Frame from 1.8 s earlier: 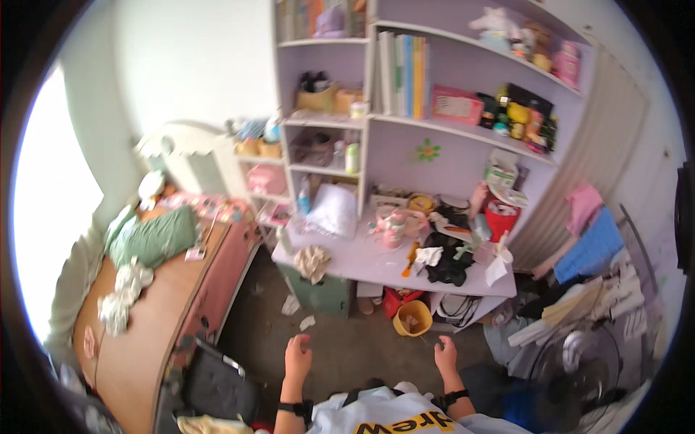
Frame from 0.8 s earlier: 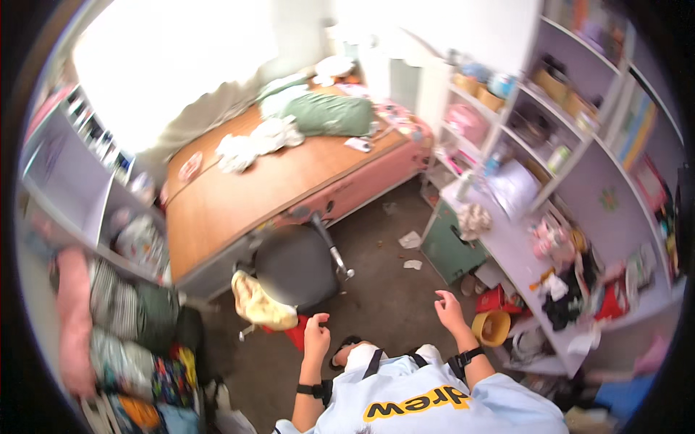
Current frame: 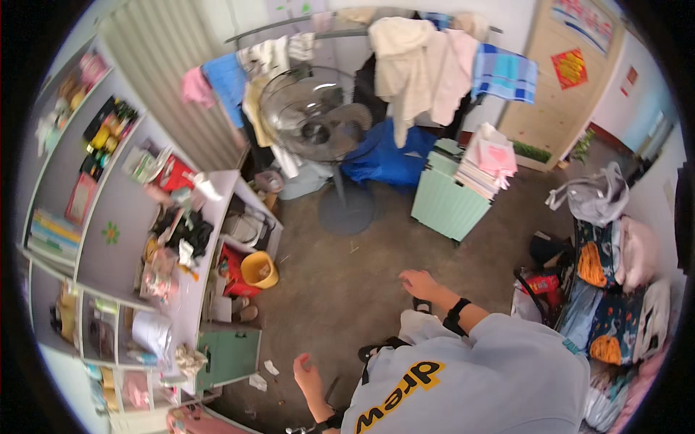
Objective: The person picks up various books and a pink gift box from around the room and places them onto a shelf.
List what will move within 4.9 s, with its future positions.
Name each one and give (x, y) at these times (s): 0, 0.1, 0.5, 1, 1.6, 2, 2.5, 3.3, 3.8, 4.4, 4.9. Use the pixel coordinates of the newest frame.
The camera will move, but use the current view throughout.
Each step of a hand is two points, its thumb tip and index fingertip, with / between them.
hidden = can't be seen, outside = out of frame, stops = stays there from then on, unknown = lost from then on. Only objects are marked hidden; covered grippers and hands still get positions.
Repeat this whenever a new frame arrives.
pink gift box with heart and ribbon: (497, 157) (497, 157) (497, 157) (497, 157) (497, 157) (491, 167) (489, 169) (486, 170) (408, 255) (291, 281) (210, 229)
crumpled white tissue: hidden hidden hidden hidden hidden hidden hidden hidden (398, 217) (310, 247) (232, 210)
left hand: (311, 368)/(306, 356) (318, 355)/(314, 341) (385, 296)/(384, 282) (459, 230)/(463, 218) (476, 172)/(466, 165) (479, 176)/(460, 172) (478, 172)/(458, 182) (472, 181)/(464, 193) (408, 287)/(404, 287) (308, 314)/(307, 311) (219, 259)/(225, 258)
right hand: (405, 283)/(401, 278) (423, 284)/(420, 278) (487, 265)/(485, 258) (514, 270)/(513, 264) (497, 150)/(488, 138) (480, 151)/(472, 143) (498, 156)/(497, 151) (496, 161)/(491, 166) (397, 213)/(392, 216) (306, 247)/(308, 243) (230, 212)/(230, 208)

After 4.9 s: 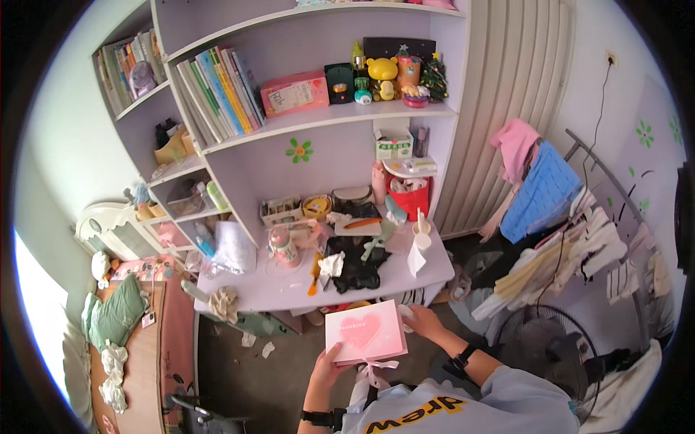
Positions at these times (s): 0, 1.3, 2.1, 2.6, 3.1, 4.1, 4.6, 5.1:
pink gift box with heart and ribbon: (365, 333) (315, 241) (298, 206) (293, 214) (287, 248) outside outside outside
left hand: (338, 345)/(345, 342) (300, 276)/(301, 276) (284, 247)/(282, 248) (278, 259)/(285, 252) (290, 291)/(277, 272) outside outside outside
right hand: (402, 319)/(408, 311) (403, 187)/(403, 184) (334, 228)/(329, 221) (342, 242)/(339, 234) (350, 268)/(344, 247) (246, 381)/(248, 395) (158, 433)/outside (142, 428)/(136, 431)

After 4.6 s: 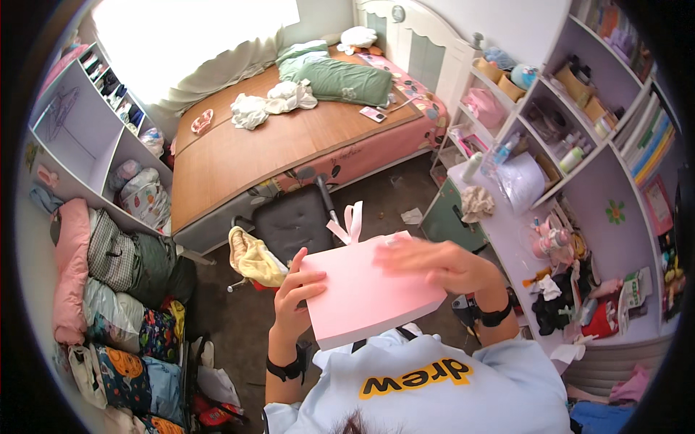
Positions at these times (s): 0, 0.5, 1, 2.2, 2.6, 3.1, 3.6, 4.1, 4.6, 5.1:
pink gift box with heart and ribbon: (371, 289) (340, 230) (365, 145) (327, 129) (326, 139) (328, 130) stops
left hand: (332, 293)/(323, 288) (316, 250)/(305, 238) (348, 167)/(338, 154) (321, 141)/(318, 143) (320, 155)/(321, 156) (410, 140)/(412, 145) (509, 256)/(507, 262) (522, 307)/(519, 311) (497, 396)/(494, 397) outside
right hand: (423, 271)/(392, 260) (358, 214)/(327, 199) (409, 117)/(391, 131) (391, 121)/(391, 125) (397, 129)/(397, 133) (446, 192)/(444, 192) (406, 338)/(413, 348) (426, 373)/(428, 386) (372, 410)/(368, 410) outside

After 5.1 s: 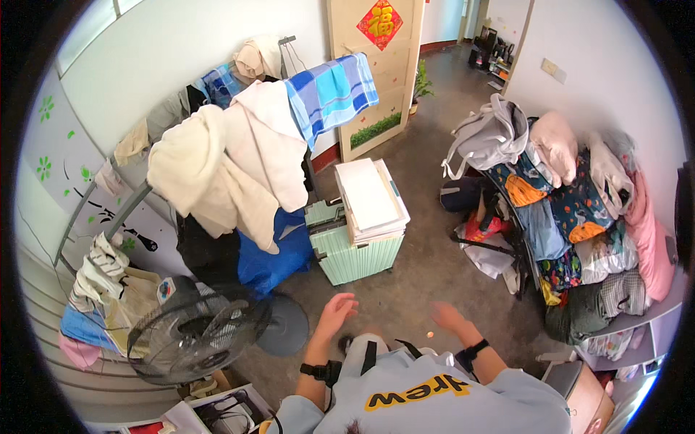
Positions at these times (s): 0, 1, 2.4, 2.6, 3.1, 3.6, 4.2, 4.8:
white plastic-covered book: (366, 193) (367, 195) (351, 307) (349, 312) (340, 360) (379, 425) outside outside
cream bear-patterned notebook: hidden hidden (367, 207) (367, 207) (331, 302) (336, 382) outside outside
left hand: (349, 301)/(352, 296) (362, 228)/(350, 225) (353, 338)/(340, 347) (353, 340)/(342, 345) (362, 376)/(347, 380) (412, 414)/(400, 425) outside outside
right hand: (432, 316)/(431, 306) (396, 220)/(392, 219) (401, 233)/(388, 222) (391, 222)/(387, 218) (327, 253)/(328, 264) (315, 375)/(320, 381) outside outside

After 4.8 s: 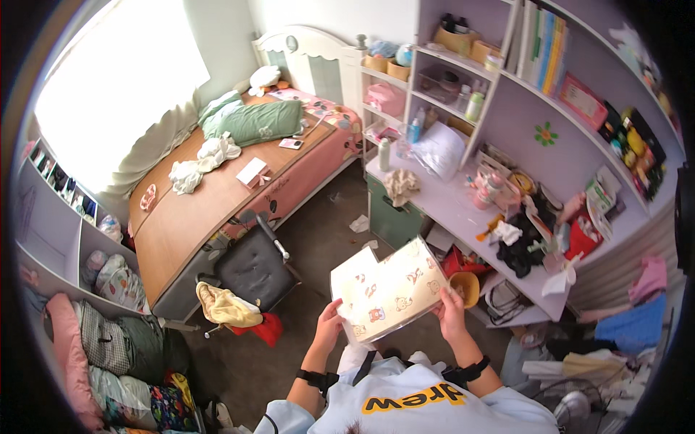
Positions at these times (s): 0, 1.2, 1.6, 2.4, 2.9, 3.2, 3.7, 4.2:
white plastic-covered book: (352, 273) (277, 146) (269, 136) (280, 167) (313, 154) (318, 156) (325, 162) (313, 142)
cream bear-patterned notebook: (392, 291) (295, 150) (285, 134) (277, 149) (247, 169) (255, 171) (251, 179) (248, 155)
left hand: (343, 319)/(343, 299) (279, 178)/(277, 177) (271, 160)/(269, 160) (265, 169)/(266, 170) (247, 191)/(247, 192) (256, 196)/(260, 197) (239, 203)/(243, 203) (290, 152)/(295, 157)
right hand: (445, 288)/(437, 284) (330, 149)/(329, 151) (319, 141)/(318, 147) (288, 162)/(290, 164) (316, 160)/(319, 161) (319, 163)/(323, 164) (325, 169)/(329, 169) (315, 151)/(318, 154)

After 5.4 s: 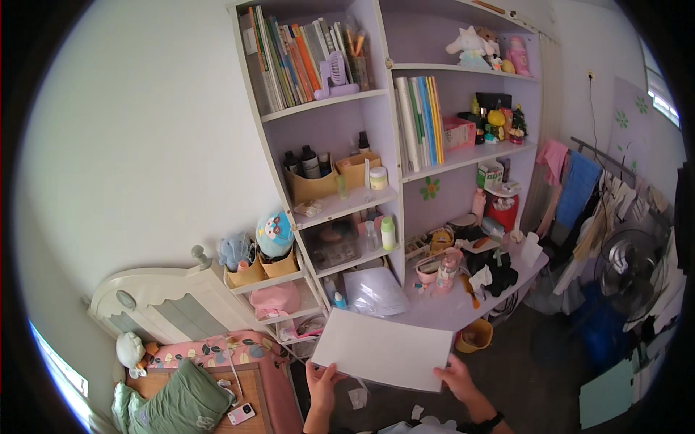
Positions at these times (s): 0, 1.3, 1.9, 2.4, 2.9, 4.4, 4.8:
white plastic-covered book: (383, 350) (302, 174) (279, 55) (255, 67) (305, 53) (298, 47) (267, 57)
left hand: (331, 363)/(321, 355) (291, 247)/(280, 242) (293, 168)/(283, 161) (292, 163)/(280, 153) (284, 120)/(258, 101) (290, 95)/(262, 87) (303, 97)/(286, 89)
right hand: (433, 372)/(433, 359) (335, 207)/(339, 185) (300, 70)/(302, 52) (268, 76)/(268, 58) (325, 60)/(328, 48) (316, 59)/(321, 43) (284, 75)/(286, 62)

